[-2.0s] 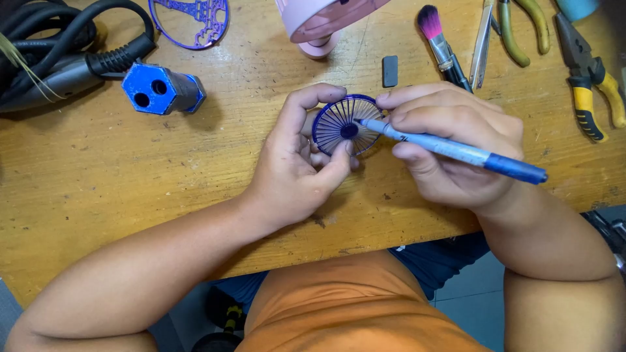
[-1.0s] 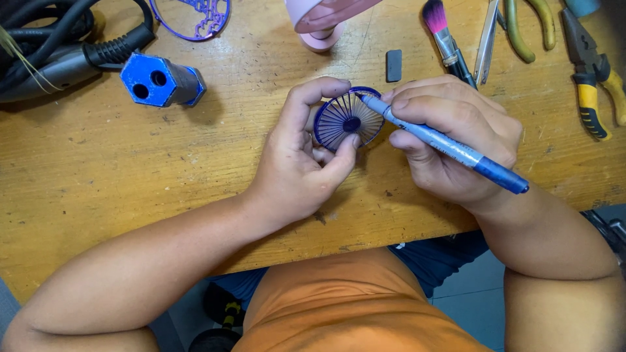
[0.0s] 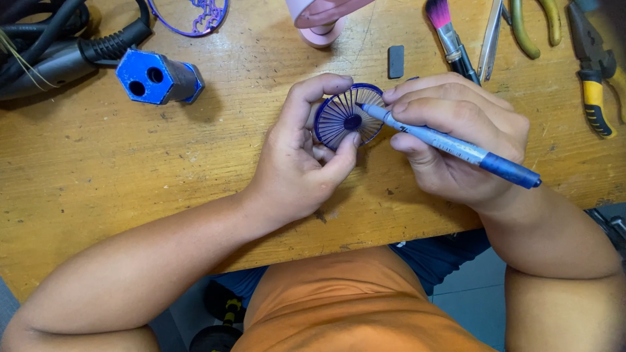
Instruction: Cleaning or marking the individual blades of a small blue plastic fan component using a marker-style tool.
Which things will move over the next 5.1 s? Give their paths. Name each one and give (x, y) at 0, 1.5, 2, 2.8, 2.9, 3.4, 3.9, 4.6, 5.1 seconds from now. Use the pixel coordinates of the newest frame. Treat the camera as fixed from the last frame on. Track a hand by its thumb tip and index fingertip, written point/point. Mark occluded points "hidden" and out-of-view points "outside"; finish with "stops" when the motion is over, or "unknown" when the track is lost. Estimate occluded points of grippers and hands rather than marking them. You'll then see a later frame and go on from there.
blue marker pen: (449, 145) (456, 136) (451, 141) (454, 139) (456, 140) (455, 143) (455, 144) (460, 143) (469, 134)
right hand: (395, 140)/(394, 116) (409, 129)/(407, 103) (404, 138)/(401, 110) (406, 139)/(403, 108) (406, 138)/(404, 107) (401, 138)/(400, 113) (399, 143)/(399, 115) (404, 144)/(401, 122) (423, 130)/(419, 101)

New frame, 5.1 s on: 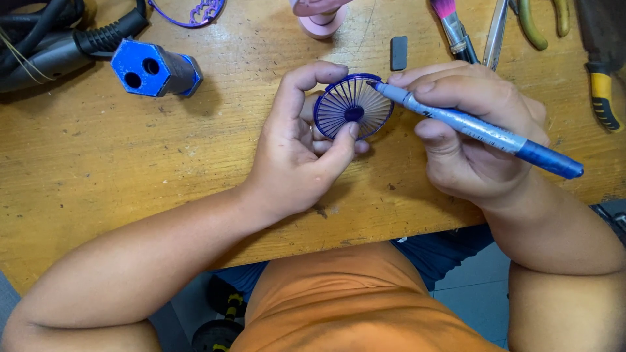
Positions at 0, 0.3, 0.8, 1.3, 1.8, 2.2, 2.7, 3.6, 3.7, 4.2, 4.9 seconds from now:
blue marker pen: (473, 127) (460, 130) (454, 132) (458, 133) (457, 137) (454, 140) (455, 141) (456, 137) (450, 136) (448, 141) (452, 137)
right hand: (425, 123)/(422, 93) (410, 128)/(409, 95) (408, 129)/(404, 100) (409, 129)/(406, 100) (405, 134)/(402, 106) (401, 139)/(399, 113) (400, 140)/(398, 115) (409, 135)/(402, 105) (404, 138)/(398, 103) (399, 140)/(394, 110) (402, 136)/(397, 104)

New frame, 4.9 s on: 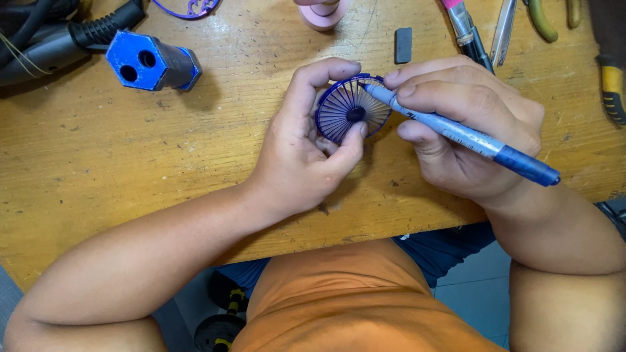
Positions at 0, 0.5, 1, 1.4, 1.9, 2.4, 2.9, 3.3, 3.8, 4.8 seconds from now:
left hand: (360, 127)/(351, 70) (361, 127)/(351, 70) (360, 128)/(352, 69) (362, 127)/(352, 70) (358, 120)/(351, 73) (358, 120)/(351, 74) (357, 121)/(352, 74) (359, 122)/(352, 74) (357, 120)/(351, 74) (358, 120)/(343, 80)
right hand: (406, 131)/(401, 97) (403, 134)/(399, 105) (398, 140)/(398, 110) (399, 140)/(398, 112) (418, 126)/(411, 95) (411, 128)/(407, 97) (408, 130)/(405, 99) (400, 139)/(398, 109) (396, 141)/(396, 109) (406, 134)/(403, 99)

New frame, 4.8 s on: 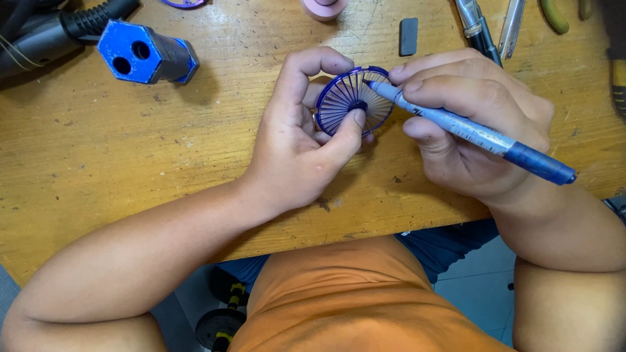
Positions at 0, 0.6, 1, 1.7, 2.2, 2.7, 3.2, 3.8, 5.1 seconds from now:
blue marker pen: (468, 129) (473, 126) (475, 126) (472, 134) (476, 136) (482, 128) (476, 127) (478, 129) (475, 136)
right hand: (412, 130)/(409, 93) (418, 122)/(414, 87) (418, 123)/(414, 91) (409, 134)/(406, 104) (410, 134)/(406, 102) (424, 124)/(423, 85) (418, 123)/(417, 87) (419, 129)/(413, 96) (411, 131)/(408, 106)

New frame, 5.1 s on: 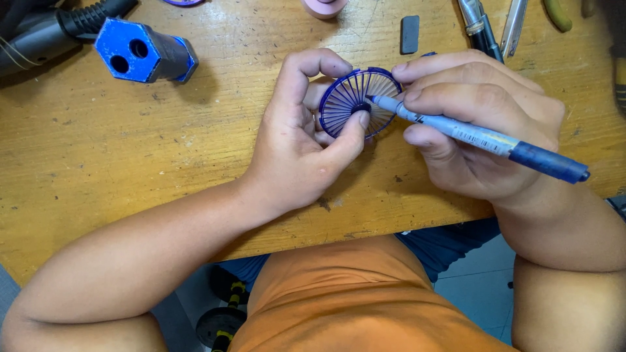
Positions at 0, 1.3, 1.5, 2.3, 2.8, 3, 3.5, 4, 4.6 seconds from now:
blue marker pen: (477, 136) (476, 130) (475, 131) (473, 136) (471, 139) (471, 139) (492, 124) (472, 124) (473, 124)
right hand: (412, 131)/(409, 105) (420, 128)/(415, 89) (418, 126)/(415, 90) (410, 134)/(409, 105) (407, 138)/(406, 107) (405, 139)/(405, 108) (439, 121)/(432, 85) (415, 125)/(411, 86) (416, 122)/(413, 86)

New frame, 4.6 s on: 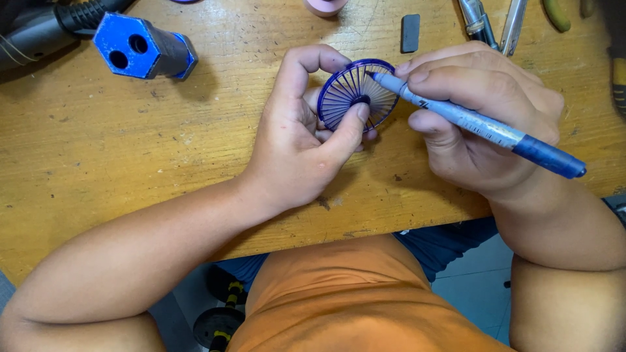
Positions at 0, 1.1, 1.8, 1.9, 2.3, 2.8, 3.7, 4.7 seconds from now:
blue marker pen: (475, 122) (474, 133) (485, 123) (484, 124) (484, 123) (491, 111) (499, 78) (475, 128)
right hand: (418, 120)/(415, 84) (409, 132)/(406, 103) (427, 121)/(423, 84) (428, 123)/(424, 82) (429, 121)/(422, 82) (435, 109)/(429, 74) (445, 76)/(444, 55) (415, 125)/(408, 95)

